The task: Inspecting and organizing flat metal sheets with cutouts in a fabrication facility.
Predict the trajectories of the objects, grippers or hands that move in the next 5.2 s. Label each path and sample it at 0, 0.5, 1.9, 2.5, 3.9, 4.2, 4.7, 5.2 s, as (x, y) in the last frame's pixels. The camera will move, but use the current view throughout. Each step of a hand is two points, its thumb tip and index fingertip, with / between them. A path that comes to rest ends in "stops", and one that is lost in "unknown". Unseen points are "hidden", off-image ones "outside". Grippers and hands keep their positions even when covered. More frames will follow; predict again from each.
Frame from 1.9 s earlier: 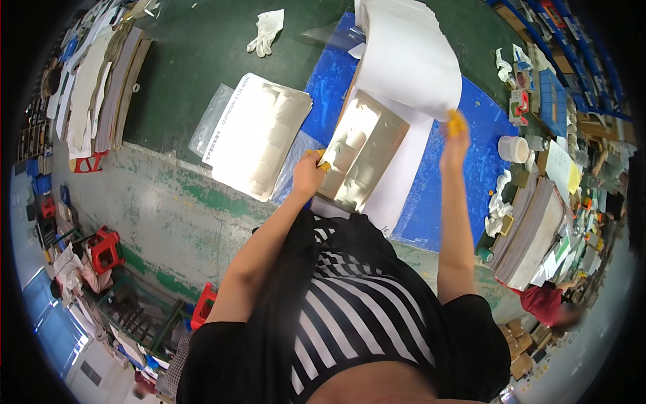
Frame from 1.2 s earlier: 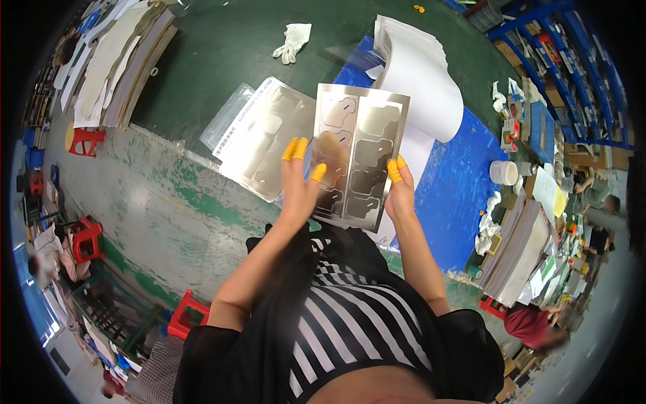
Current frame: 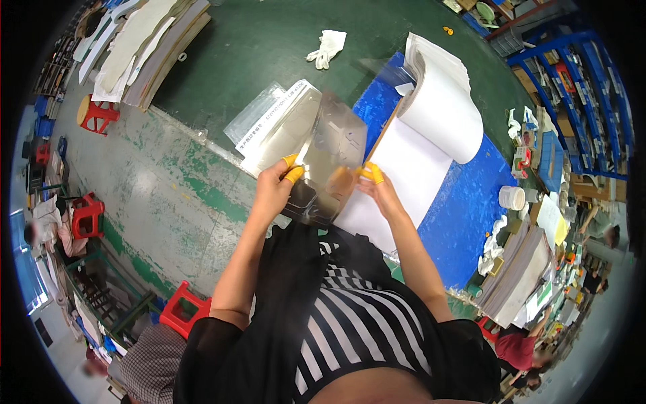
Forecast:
metal sheet with cutouts: (328, 162) (312, 147) (295, 141) (295, 141) (295, 141) (295, 141) (295, 141) hidden
metal sheet with cutouts: hidden hidden hidden (400, 179) (379, 175) (360, 192) (319, 165) (305, 144)
left hand: (297, 171)/(298, 157) (275, 147)/(271, 142) (349, 179)/(350, 172) (364, 186)/(358, 162) (352, 193)/(361, 163) (343, 200)/(346, 192) (298, 167)/(300, 163) (273, 136)/(275, 131)
right hand: (369, 170)/(366, 164) (336, 156)/(340, 146) (422, 207)/(432, 202) (496, 140)/(490, 128) (389, 189)/(384, 182) (371, 195)/(370, 186) (353, 183)/(352, 173) (334, 169)/(342, 158)

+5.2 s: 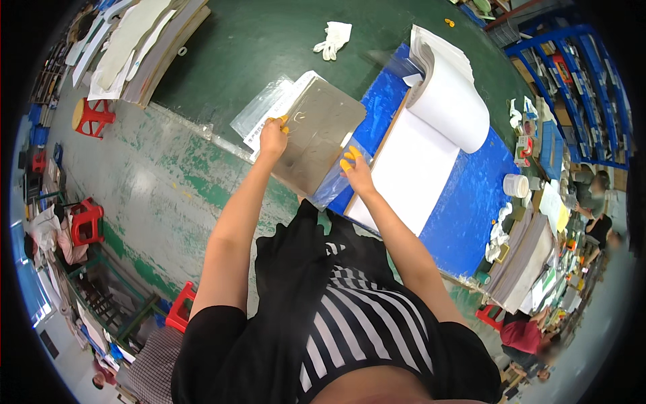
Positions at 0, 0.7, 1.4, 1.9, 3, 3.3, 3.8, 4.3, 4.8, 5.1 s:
metal sheet with cutouts: hidden hidden (405, 170) (400, 172) (373, 153) (326, 139) (313, 133) stops
metal sheet with cutouts: hidden hidden hidden hidden hidden hidden hidden (376, 194) (376, 194) (396, 169)
left hand: (281, 129)/(282, 124) (304, 144)/(305, 137) (372, 183)/(366, 159) (361, 180)/(361, 173) (330, 159)/(329, 147) (288, 135)/(287, 131) (283, 131)/(282, 123) (348, 166)/(350, 160) (376, 183)/(372, 158) (357, 175)/(358, 165)
right hand: (344, 161)/(351, 149) (427, 208)/(435, 204) (496, 125)/(494, 118) (419, 204)/(421, 184) (399, 160)/(400, 153) (345, 160)/(348, 147) (415, 195)/(422, 180) (449, 197)/(452, 193) (500, 124)/(495, 114) (473, 143)/(474, 135)

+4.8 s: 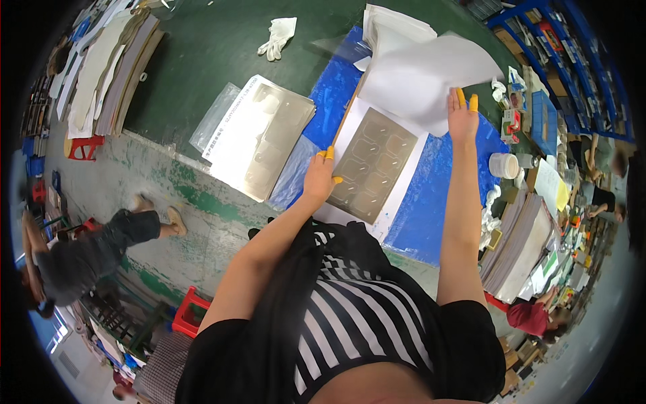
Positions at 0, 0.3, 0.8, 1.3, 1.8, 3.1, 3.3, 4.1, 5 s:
metal sheet with cutouts: (371, 165) (358, 162) (361, 162) (345, 154) (284, 141) (319, 184) (305, 200) (279, 147) (266, 141)
large pad of white paper: (399, 111) (396, 114) (387, 118) stops
left hand: (339, 178)/(332, 153) (318, 173)/(319, 162) (351, 213)/(360, 196) (288, 177)/(292, 165) (271, 176)/(280, 164) (301, 206)/(302, 187) (292, 205)/(292, 196) (240, 156)/(237, 152) (231, 147)/(230, 138)
right hand: (475, 99)/(468, 88) (443, 124)/(445, 114) (384, 161)/(382, 152) (378, 147)/(372, 138) (374, 148)/(392, 124) (345, 182)/(343, 181) (323, 192)/(317, 186) (315, 156)/(318, 145) (394, 195)/(400, 181)

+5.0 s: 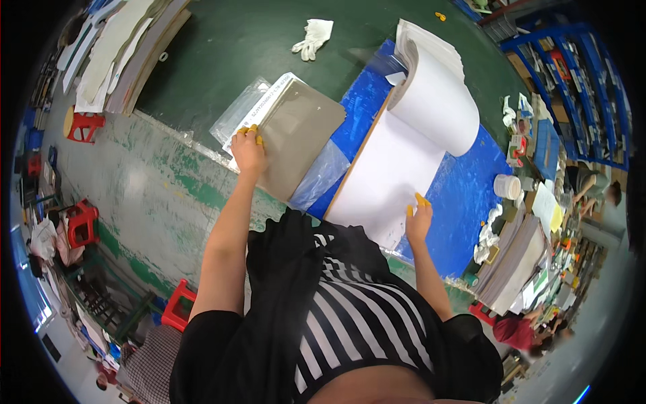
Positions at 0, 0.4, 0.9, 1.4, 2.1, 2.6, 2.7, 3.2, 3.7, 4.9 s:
metal sheet with cutouts: hidden hidden (393, 176) (375, 175) (378, 163) (319, 151) (308, 143) (295, 137) (290, 136) (290, 136)
left hand: (255, 141)/(255, 131) (312, 153)/(312, 146) (358, 184)/(350, 161) (343, 183)/(344, 176) (331, 175)/(331, 159) (283, 156)/(279, 154) (269, 147)/(266, 143) (252, 141)/(252, 133) (309, 153)/(312, 143) (342, 184)/(343, 178)
right hand: (409, 207)/(415, 195) (422, 205)/(427, 202) (488, 132)/(485, 122) (411, 192)/(419, 172) (402, 171)/(402, 164) (348, 159)/(353, 148) (334, 156)/(342, 144) (396, 187)/(402, 175) (421, 206)/(426, 204) (393, 190)/(389, 189)

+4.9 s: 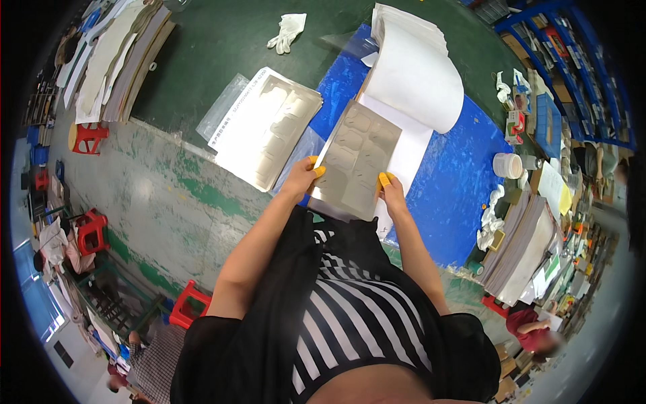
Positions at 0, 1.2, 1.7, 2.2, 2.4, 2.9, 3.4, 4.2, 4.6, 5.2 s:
metal sheet with cutouts: (355, 162) (276, 129) (268, 129) (268, 129) (268, 129) (268, 129) (268, 129) (268, 129) (268, 129) hidden
metal sheet with cutouts: hidden hidden hidden (368, 181) (368, 181) (368, 157) (367, 146) (316, 181) (277, 149) (278, 130)
left hand: (324, 171)/(326, 166) (237, 145)/(235, 137) (307, 152)/(310, 142) (337, 166)/(335, 153) (347, 170)/(340, 145) (328, 168)/(331, 159) (345, 194)/(343, 169) (301, 179)/(305, 171) (261, 164)/(258, 161) (245, 136)/(242, 127)
right hand: (381, 175)/(378, 174) (397, 192)/(403, 182) (404, 195)/(411, 190) (458, 144)/(457, 140) (477, 110)/(472, 100) (407, 164)/(405, 156) (385, 159)/(383, 147) (332, 177)/(325, 168) (343, 149)/(346, 137) (310, 143)/(319, 126)

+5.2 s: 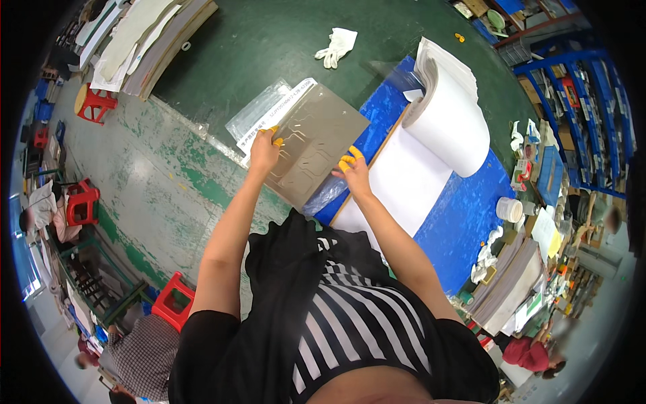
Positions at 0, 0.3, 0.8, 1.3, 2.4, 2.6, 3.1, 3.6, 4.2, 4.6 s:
metal sheet with cutouts: hidden hidden hidden (405, 186) (403, 190) (389, 174) (373, 159) (355, 192) (307, 142) (306, 143)
large pad of white paper: (424, 149) (424, 149) (423, 153) (442, 153) (465, 163) (465, 163) (465, 163) (465, 163) (465, 163) (439, 144)
left hand: (275, 143)/(274, 133) (271, 143)/(271, 131) (315, 167)/(318, 158) (367, 198)/(366, 181) (383, 225)/(386, 203) (340, 179)/(331, 159) (325, 176)/(323, 157) (338, 186)/(340, 185) (276, 137)/(278, 129) (277, 134)/(276, 126)
right hand: (340, 163)/(350, 147) (370, 179)/(374, 165) (417, 220)/(427, 214) (494, 174)/(490, 166) (417, 200)/(416, 183) (416, 202)/(415, 184) (400, 189)/(403, 173) (378, 185)/(371, 170) (408, 217)/(417, 204) (418, 211)/(424, 209)

